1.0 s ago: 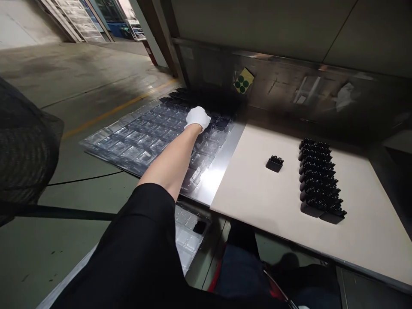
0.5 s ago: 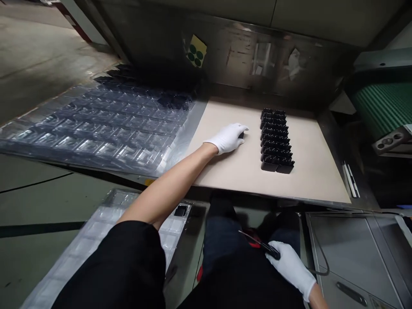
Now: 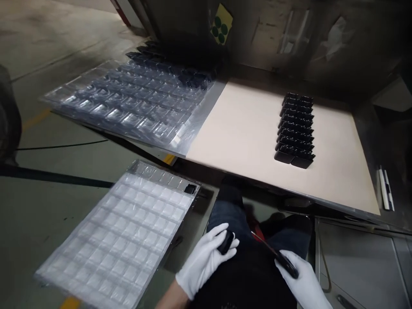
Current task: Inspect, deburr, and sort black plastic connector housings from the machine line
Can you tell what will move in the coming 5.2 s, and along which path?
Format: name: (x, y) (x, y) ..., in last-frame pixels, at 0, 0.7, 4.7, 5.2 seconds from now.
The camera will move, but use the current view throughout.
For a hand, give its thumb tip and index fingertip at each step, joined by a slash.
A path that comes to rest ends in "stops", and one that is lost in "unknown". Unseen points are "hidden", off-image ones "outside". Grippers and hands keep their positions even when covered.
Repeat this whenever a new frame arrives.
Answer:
black hand tool with thin metal tip: (282, 259) (282, 245) hidden hidden
left hand: (229, 234)/(228, 227) (244, 203)/(246, 190) unknown
right hand: (277, 262)/(274, 254) (282, 251)/(291, 265) unknown

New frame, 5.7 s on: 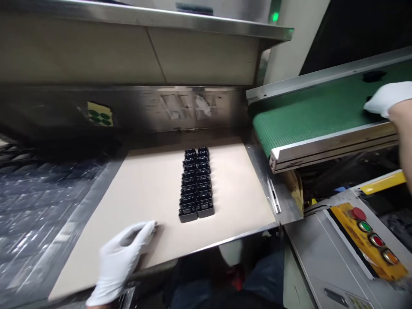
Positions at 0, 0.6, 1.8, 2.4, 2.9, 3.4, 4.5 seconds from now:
black plastic connector housing: (370, 105) hidden (321, 73) outside outside outside outside
black plastic connector housing: (373, 76) (373, 76) (347, 93) (224, 269) (224, 303) outside outside
left hand: (155, 226)/(153, 227) (347, 83)/(337, 77) (327, 85)/(323, 70) outside/(172, 297) outside outside outside/(217, 291)
right hand: (358, 98)/(386, 102) (349, 105)/(346, 106) (359, 90)/(353, 84) (219, 283)/(212, 266) outside/(212, 286) outside outside/(235, 293)

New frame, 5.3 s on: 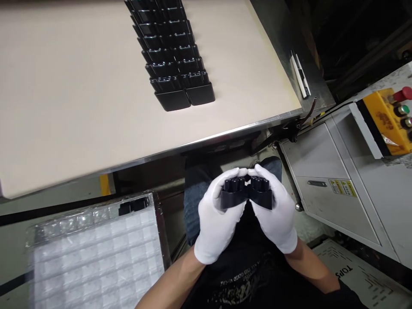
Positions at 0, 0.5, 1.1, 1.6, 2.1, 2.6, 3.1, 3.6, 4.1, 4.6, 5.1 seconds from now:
black plastic connector housing: (234, 192) (231, 195) (228, 190) (233, 192) (225, 200) (222, 204) (222, 207) (217, 203) (219, 200) (219, 199) (202, 199)
black plastic connector housing: (260, 191) (249, 195) (245, 190) (250, 191) (256, 195) (254, 201) (253, 205) (245, 202) (242, 197) (239, 195) (250, 183)
left hand: (248, 191)/(240, 171) (241, 195)/(236, 170) (235, 197)/(233, 168) (238, 205)/(232, 168) (242, 203)/(209, 158) (239, 208)/(205, 161) (238, 208)/(203, 164) (235, 199)/(201, 161) (227, 194)/(211, 165) (217, 195)/(213, 164) (200, 210)/(212, 193)
right hand: (252, 190)/(251, 166) (245, 197)/(249, 163) (242, 200)/(250, 167) (246, 203)/(256, 169) (246, 190)/(258, 163) (244, 196)/(254, 170) (243, 200)/(254, 173) (244, 197)/(246, 167) (239, 190)/(227, 170) (250, 197)/(229, 181) (255, 187)/(241, 165)

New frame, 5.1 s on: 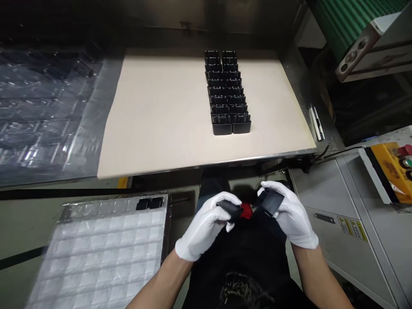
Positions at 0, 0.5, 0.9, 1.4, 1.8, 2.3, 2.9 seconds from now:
black plastic connector housing: (230, 209) (223, 213) (226, 222) (228, 221) (236, 218) (243, 213) (153, 52)
black plastic connector housing: (268, 203) (254, 203) (253, 212) (257, 215) (263, 211) (264, 207) (278, 85)
left hand: (228, 219)/(238, 206) (240, 226)/(238, 208) (239, 230)/(241, 214) (246, 231)/(243, 214) (255, 228)/(249, 208) (258, 220)/(254, 203) (161, 43)/(150, 32)
right hand: (272, 208)/(262, 186) (254, 197)/(243, 200) (251, 209)/(241, 205) (269, 204)/(247, 202) (278, 201)/(251, 199) (270, 195)/(250, 192) (276, 82)/(278, 71)

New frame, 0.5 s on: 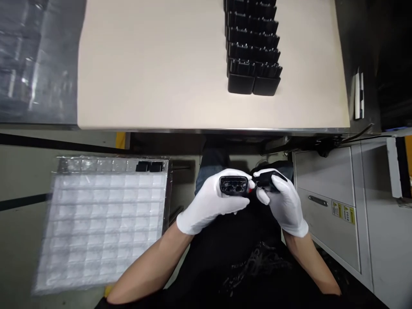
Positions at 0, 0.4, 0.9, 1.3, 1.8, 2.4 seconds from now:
black plastic connector housing: (234, 185) (236, 195) (237, 195) (248, 193) (256, 188) outside
black plastic connector housing: (268, 180) (268, 189) (272, 193) (278, 190) (277, 185) (333, 25)
left hand: (252, 201)/(251, 183) (249, 204)/(253, 189) (257, 207)/(254, 189) (268, 206)/(262, 185) (273, 198)/(267, 180) outside
right hand: (270, 174)/(255, 176) (268, 186)/(253, 180) (291, 184)/(259, 178) (300, 182)/(265, 176) (288, 174)/(263, 167) (332, 17)/outside

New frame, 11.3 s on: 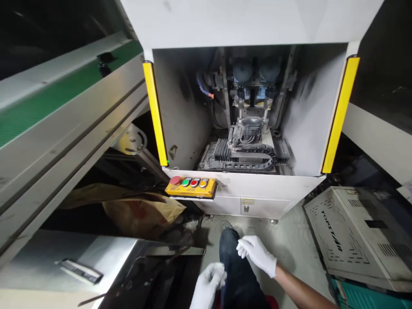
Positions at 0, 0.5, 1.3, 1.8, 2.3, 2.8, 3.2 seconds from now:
black plastic connector housing: (242, 94) (242, 94) (242, 94) (217, 93) (217, 93) (217, 85) (217, 84)
black plastic connector housing: (270, 94) (270, 94) (270, 94) (250, 95) stops
left hand: (230, 256)/(226, 270) (246, 250)/(245, 256) (189, 170)/(186, 172) (229, 100)/(226, 100) (232, 98)/(225, 96) (232, 94)/(226, 93) (229, 91)/(225, 90)
right hand: (237, 241)/(238, 253) (247, 233)/(246, 245) (225, 190)/(224, 191) (238, 102)/(240, 101) stops

